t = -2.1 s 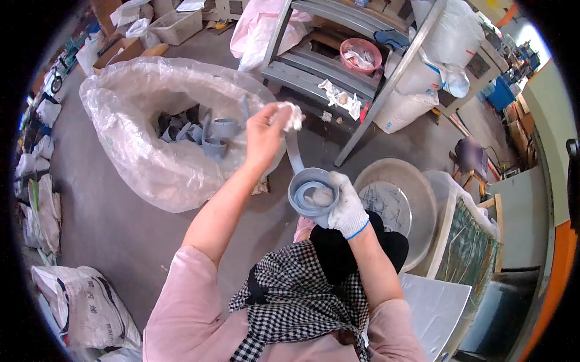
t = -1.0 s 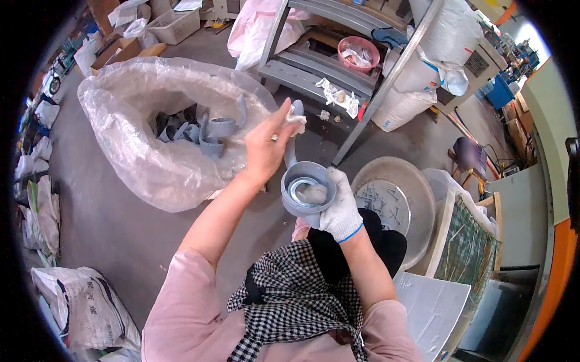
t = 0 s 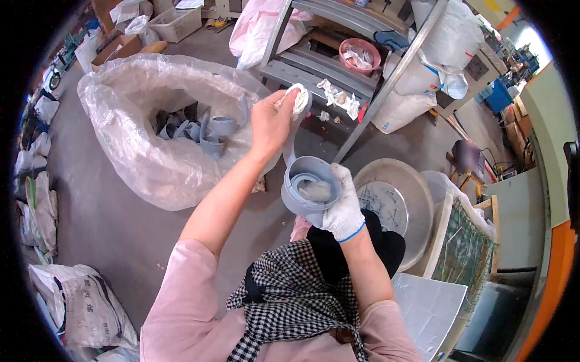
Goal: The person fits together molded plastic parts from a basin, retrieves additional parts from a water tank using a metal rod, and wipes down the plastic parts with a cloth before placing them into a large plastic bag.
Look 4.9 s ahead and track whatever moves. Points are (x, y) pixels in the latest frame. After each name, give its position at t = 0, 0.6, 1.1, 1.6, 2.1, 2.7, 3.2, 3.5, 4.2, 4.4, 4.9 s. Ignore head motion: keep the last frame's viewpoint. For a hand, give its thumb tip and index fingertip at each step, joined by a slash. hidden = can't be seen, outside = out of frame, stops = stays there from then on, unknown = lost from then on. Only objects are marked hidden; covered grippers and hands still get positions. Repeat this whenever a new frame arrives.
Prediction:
crumpled white cloth: (296, 98) (263, 78) (296, 107) (254, 125) (282, 122) (262, 119) (240, 142) (223, 148) (278, 171) (323, 170) (305, 162)
blue-gray plastic part with handle: (310, 184) (310, 181) (307, 174) (361, 150) (354, 156) (356, 153) (309, 155) (297, 145) hidden hidden hidden
left hand: (299, 96)/(302, 96) (253, 68)/(269, 70) (300, 104)/(286, 91) (241, 113)/(262, 110) (277, 114)/(289, 114) (252, 106)/(272, 104) (231, 133)/(244, 133) (213, 138)/(228, 139) (273, 164)/(282, 156) (320, 169)/(321, 163) (300, 163)/(299, 158)
right hand: (334, 166)/(310, 164) (336, 164)/(311, 162) (328, 163)/(317, 159) (339, 166)/(357, 146) (333, 175)/(343, 157) (333, 168)/(350, 149) (297, 179)/(303, 156) (280, 170)/(292, 140) (327, 127)/(329, 114) (338, 173)/(333, 162) (327, 166)/(328, 158)

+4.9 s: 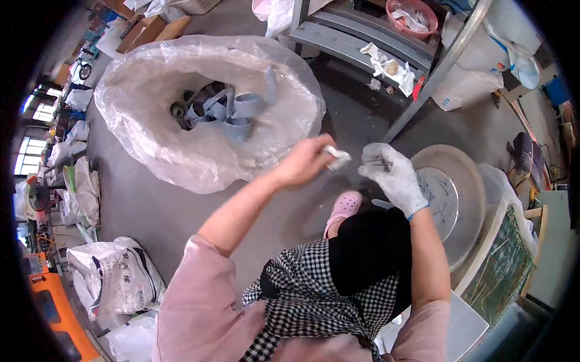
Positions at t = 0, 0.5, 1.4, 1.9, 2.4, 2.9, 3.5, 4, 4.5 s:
crumpled white cloth: (337, 158) (245, 114) (222, 248) (90, 287) (252, 155) (343, 134) (420, 162) (320, 119) (309, 111)
blue-gray plastic part with handle: (248, 104) (246, 100) (226, 232) hidden hidden hidden hidden hidden hidden
blue-gray plastic part with handle: hidden hidden hidden hidden (417, 212) (409, 212) (449, 176) (397, 182) (384, 181)
left hand: (331, 159)/(331, 152) (240, 114)/(243, 110) (219, 252)/(219, 244) (84, 264)/(82, 265) (242, 157)/(247, 149) (336, 130)/(337, 125) (421, 158)/(409, 141) (314, 116)/(331, 121) (302, 112)/(319, 117)
right hand: (363, 170)/(367, 156) (367, 172)/(372, 158) (381, 167)/(384, 160) (409, 174)/(414, 159) (450, 238)/(455, 234) (409, 210)/(408, 204) (445, 175)/(450, 167) (407, 173)/(412, 159) (395, 173)/(398, 157)

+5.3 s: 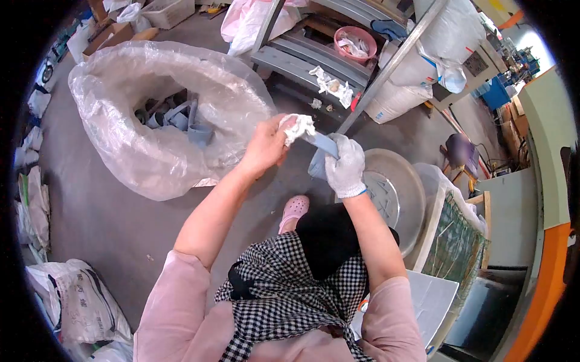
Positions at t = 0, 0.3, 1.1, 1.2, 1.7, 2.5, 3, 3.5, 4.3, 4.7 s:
crumpled white cloth: (297, 128) (260, 108) (232, 114) (218, 143) (238, 161) (322, 121) (346, 139) (362, 151) (274, 105) (261, 129)
blue-gray plastic part with handle: (322, 158) (321, 197) (300, 200) (275, 175) hidden hidden hidden hidden hidden hidden
blue-gray plastic part with handle: hidden hidden hidden hidden hidden (385, 224) (372, 222) (404, 172) (345, 160) (352, 138)
left hand: (295, 120)/(300, 128) (251, 101)/(265, 110) (229, 109)/(235, 112) (207, 138)/(212, 142) (224, 157)/(240, 156) (323, 118)/(321, 113) (352, 137)/(349, 127) (368, 148)/(364, 146) (285, 100)/(274, 101) (264, 117)/(263, 117)
right hand: (329, 145)/(332, 135) (319, 147)/(315, 154) (297, 154)/(295, 159) (286, 133)/(283, 138) (248, 113)/(248, 107) (373, 236)/(376, 227) (377, 213)/(377, 212) (396, 172)/(404, 176) (360, 146)/(367, 146) (374, 131)/(362, 118)

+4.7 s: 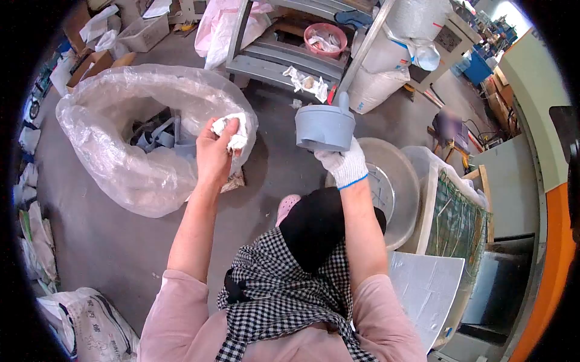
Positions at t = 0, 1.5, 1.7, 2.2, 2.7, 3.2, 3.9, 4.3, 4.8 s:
crumpled white cloth: (232, 130) (272, 134) (279, 146) (250, 133) (196, 169) (231, 128) (284, 131) (314, 133) (320, 129)
blue-gray plastic part with handle: (324, 128) (302, 140) (307, 142) (321, 122) hidden hidden hidden hidden hidden
blue-gray plastic part with handle: hidden hidden hidden hidden hidden (359, 204) (361, 195) (382, 176) (413, 185)
left hand: (233, 119)/(233, 120) (280, 129)/(275, 126) (286, 136)/(281, 135) (253, 119)/(251, 115) (192, 163)/(192, 159) (234, 121)/(236, 119) (288, 125)/(283, 122) (318, 127)/(316, 124) (324, 125)/(325, 119)
right hand: (345, 117)/(331, 106) (347, 115)/(342, 126) (348, 118)/(343, 127) (304, 140)/(313, 125) (185, 110)/(193, 88) (393, 194)/(397, 193) (341, 204)/(340, 205) (374, 186)/(373, 181) (407, 184)/(405, 179)

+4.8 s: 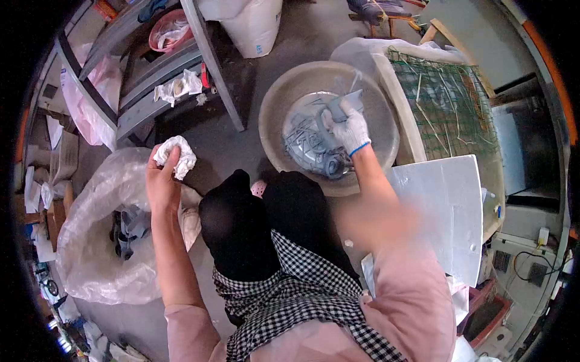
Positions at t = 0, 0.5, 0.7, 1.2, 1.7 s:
crumpled white cloth: (177, 156) (235, 129) (260, 117) (333, 122) (278, 118)
blue-gray plastic part with handle: (344, 106) (366, 101) (392, 112) (388, 127) (373, 127)
left hand: (175, 149)/(173, 140) (237, 118)/(239, 110) (263, 106)/(264, 104) (333, 106)/(319, 93) (272, 100)/(282, 94)
right hand: (343, 102)/(339, 98) (373, 109)/(366, 103) (386, 115)/(379, 111) (383, 128)/(365, 118) (370, 123)/(352, 117)

